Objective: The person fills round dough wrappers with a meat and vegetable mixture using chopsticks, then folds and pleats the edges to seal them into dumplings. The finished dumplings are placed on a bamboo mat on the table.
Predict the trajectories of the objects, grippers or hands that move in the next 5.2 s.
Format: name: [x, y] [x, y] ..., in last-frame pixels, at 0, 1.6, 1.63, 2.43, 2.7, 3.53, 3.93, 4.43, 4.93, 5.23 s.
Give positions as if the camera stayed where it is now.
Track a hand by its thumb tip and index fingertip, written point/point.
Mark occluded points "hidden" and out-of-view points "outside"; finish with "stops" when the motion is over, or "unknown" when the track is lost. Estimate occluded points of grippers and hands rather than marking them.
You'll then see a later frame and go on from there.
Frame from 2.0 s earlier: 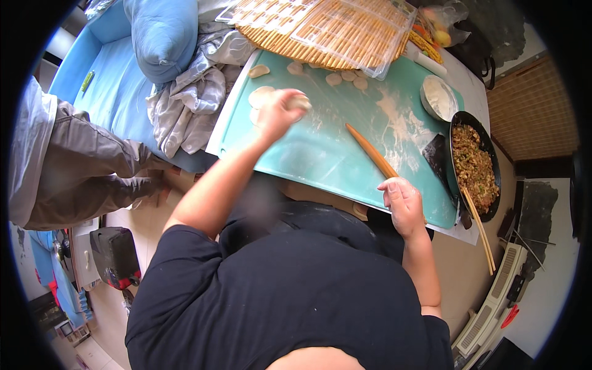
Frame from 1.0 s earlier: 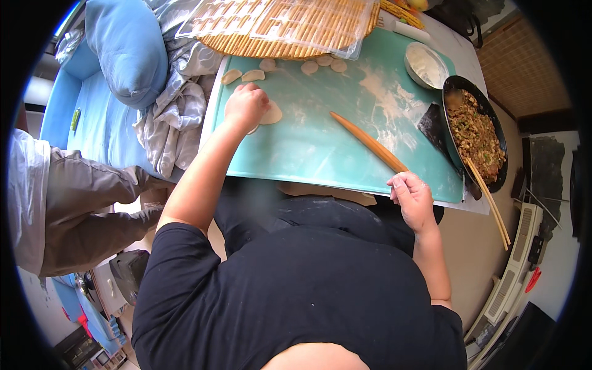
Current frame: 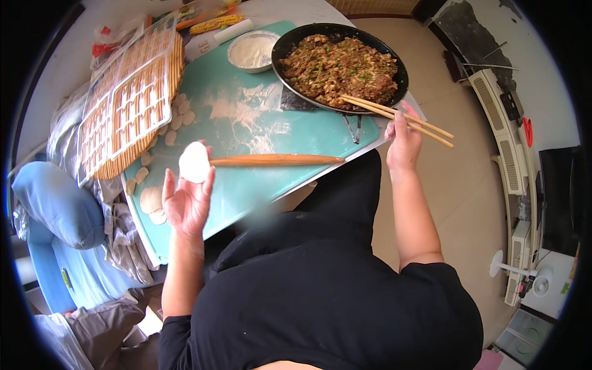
dough wrapper for a dumpling: [194, 163] [256, 132] [257, 130] [296, 94] [290, 107] [290, 112] [288, 114] [285, 117] [284, 110] [282, 112]
pair of long wooden chopsticks: [398, 117] [367, 46] [370, 46] [371, 80] [382, 100] [372, 93] [395, 76] [384, 65] [367, 85] [367, 87]
left hand: [168, 170]/[191, 146] [244, 139]/[270, 125] [243, 138]/[269, 125] [269, 90]/[298, 84] [280, 102]/[293, 98] [263, 105]/[297, 101] [261, 108]/[293, 104] [261, 112]/[288, 108] [259, 105]/[287, 100] [257, 105]/[289, 99]
right hand: [395, 113]/[399, 104] [380, 38]/[369, 43] [383, 39]/[372, 44] [404, 71]/[391, 76] [400, 96]/[382, 97] [419, 77]/[400, 82] [433, 71]/[414, 72] [397, 56]/[385, 61] [408, 72]/[392, 77] [418, 77]/[399, 80]

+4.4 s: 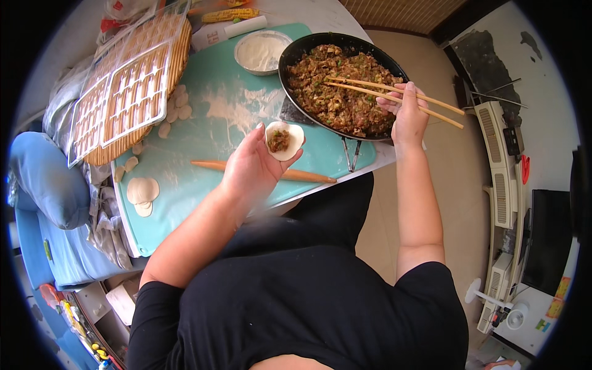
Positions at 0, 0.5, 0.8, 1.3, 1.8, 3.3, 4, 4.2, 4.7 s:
dough wrapper for a dumpling: [283, 141] [285, 133] [285, 136] [283, 139] [286, 144] [283, 142] [281, 146] [279, 147] [278, 152]
pair of long wooden chopsticks: [396, 95] [377, 117] [380, 125] [374, 131] [377, 129] [381, 143] [390, 159] [388, 161] [379, 184]
left hand: [259, 124]/[288, 122] [258, 116]/[289, 114] [256, 117]/[290, 115] [252, 120]/[290, 119] [255, 122]/[294, 122] [255, 122]/[291, 122] [250, 127]/[288, 122] [249, 128]/[287, 124] [249, 132]/[284, 128]
right hand: [411, 84]/[397, 87] [419, 105]/[401, 108] [429, 116]/[408, 115] [423, 114]/[404, 117] [424, 112]/[406, 116] [428, 133]/[406, 132] [439, 158]/[415, 155] [437, 160]/[414, 156] [413, 196]/[392, 181]

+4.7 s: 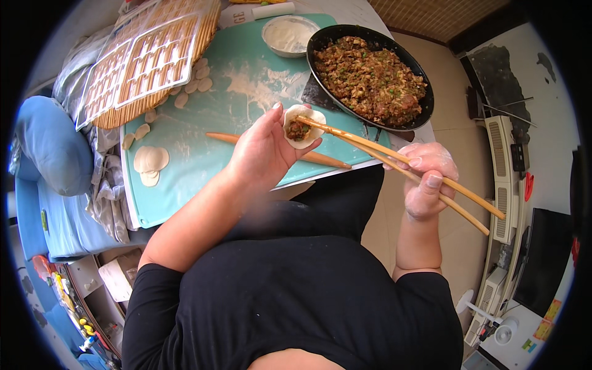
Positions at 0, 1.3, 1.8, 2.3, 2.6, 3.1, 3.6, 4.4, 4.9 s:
dough wrapper for a dumpling: [302, 127] [289, 137] [277, 151] [275, 157] [267, 155] [266, 169] [263, 178] [267, 171] [267, 165]
pair of long wooden chopsticks: [404, 164] [415, 145] stops
left hand: [276, 104]/[311, 105] [272, 124]/[296, 122] [254, 134]/[286, 129] [259, 143]/[285, 134] [269, 156]/[282, 139] [282, 189]/[279, 145] [273, 191]/[263, 131] [271, 188]/[268, 151] [269, 187]/[265, 147]
right hand: [435, 178]/[415, 163] [371, 157]/[371, 159] [297, 173]/[288, 154] [289, 176]/[278, 171] [282, 180]/[274, 177] [282, 177]/[284, 171] [278, 183]/[271, 165] [295, 173]/[289, 162] [313, 165]/[309, 165]

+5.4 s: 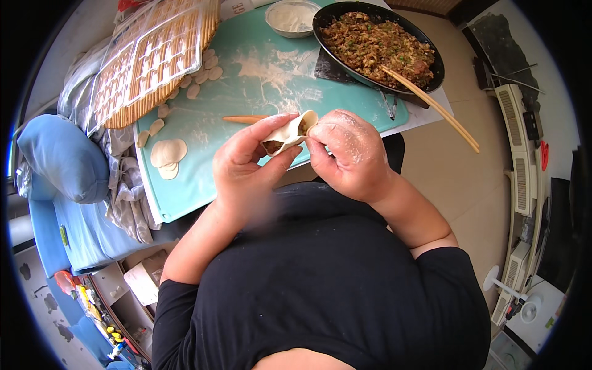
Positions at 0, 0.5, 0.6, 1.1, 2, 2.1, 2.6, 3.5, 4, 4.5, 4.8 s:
left hand: [297, 150]/[288, 113] [293, 149]/[285, 112] [294, 147]/[285, 111] [294, 143]/[282, 108] [298, 143]/[288, 113] [297, 144]/[286, 114] [299, 147]/[289, 121] [303, 153]/[294, 126] [290, 148]/[287, 122] [278, 138]/[272, 126] [274, 141]/[270, 132]
right hand: [306, 144]/[313, 135] [318, 125]/[319, 117] [317, 126]/[319, 119] [306, 134]/[310, 127] [303, 139]/[311, 131] [304, 138]/[310, 125] [303, 142]/[295, 123] [304, 142]/[299, 133] [302, 145]/[287, 114] [296, 138]/[285, 115] [293, 140]/[282, 118]

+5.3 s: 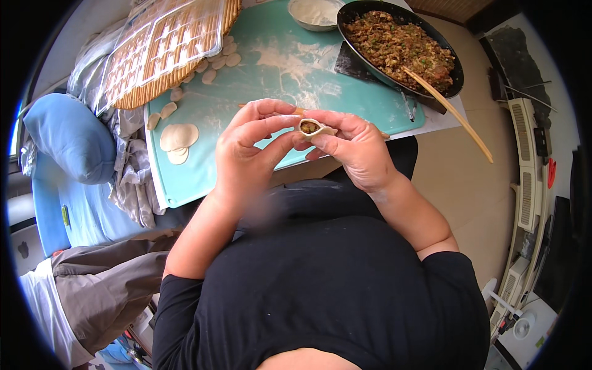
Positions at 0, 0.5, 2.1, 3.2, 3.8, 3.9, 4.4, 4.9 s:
dough wrapper for a dumpling: [314, 129] [316, 133] [318, 140] [314, 144] [303, 148] stops
left hand: [298, 137]/[297, 121] [300, 143]/[298, 124] [298, 145]/[300, 130] [298, 144]/[302, 131] [285, 140]/[297, 119] [284, 140]/[294, 121] stops
right hand: [315, 136]/[300, 115] [316, 139]/[301, 117] [312, 145]/[300, 123] [306, 150]/[296, 128] [309, 143]/[286, 130] [312, 138]/[285, 131] [323, 118]/[287, 131] [318, 122]/[287, 133]

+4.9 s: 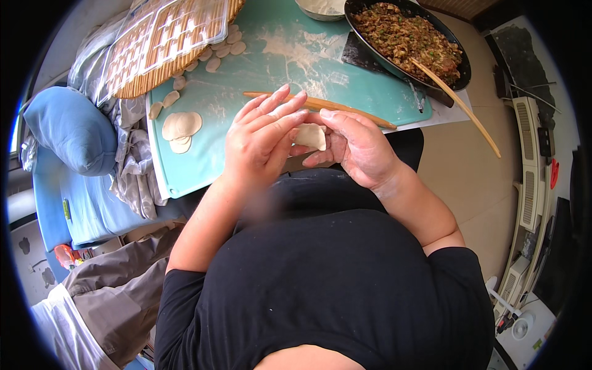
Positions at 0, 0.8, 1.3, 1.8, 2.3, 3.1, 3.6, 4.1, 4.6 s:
dough wrapper for a dumpling: [310, 136] [293, 128] [287, 135] [277, 145] [154, 126] [159, 120] stops
round flat dough wrapper: [178, 126] [178, 126] [178, 126] [178, 126] [178, 126] [182, 130] [183, 131] [185, 125] [226, 95]
pair of long wooden chopsticks: [461, 104] [461, 104] [461, 104] [461, 104] [461, 104] [461, 104] [461, 104] [461, 104] [490, 79]
left hand: [291, 131]/[304, 107] [292, 125]/[299, 111] [300, 139]/[296, 114] [290, 148]/[289, 126] [163, 125]/[154, 119] [190, 119]/[186, 116] [190, 117]/[185, 114] [194, 121]/[190, 119] [206, 100]/[219, 89]
right hand: [327, 108]/[295, 119] [318, 113]/[320, 121] [308, 135]/[317, 131] [302, 141]/[310, 137] [311, 144]/[313, 139] [322, 133]/[324, 132] [414, 119]/[407, 126] [456, 108]/[456, 104] [492, 68]/[478, 73]

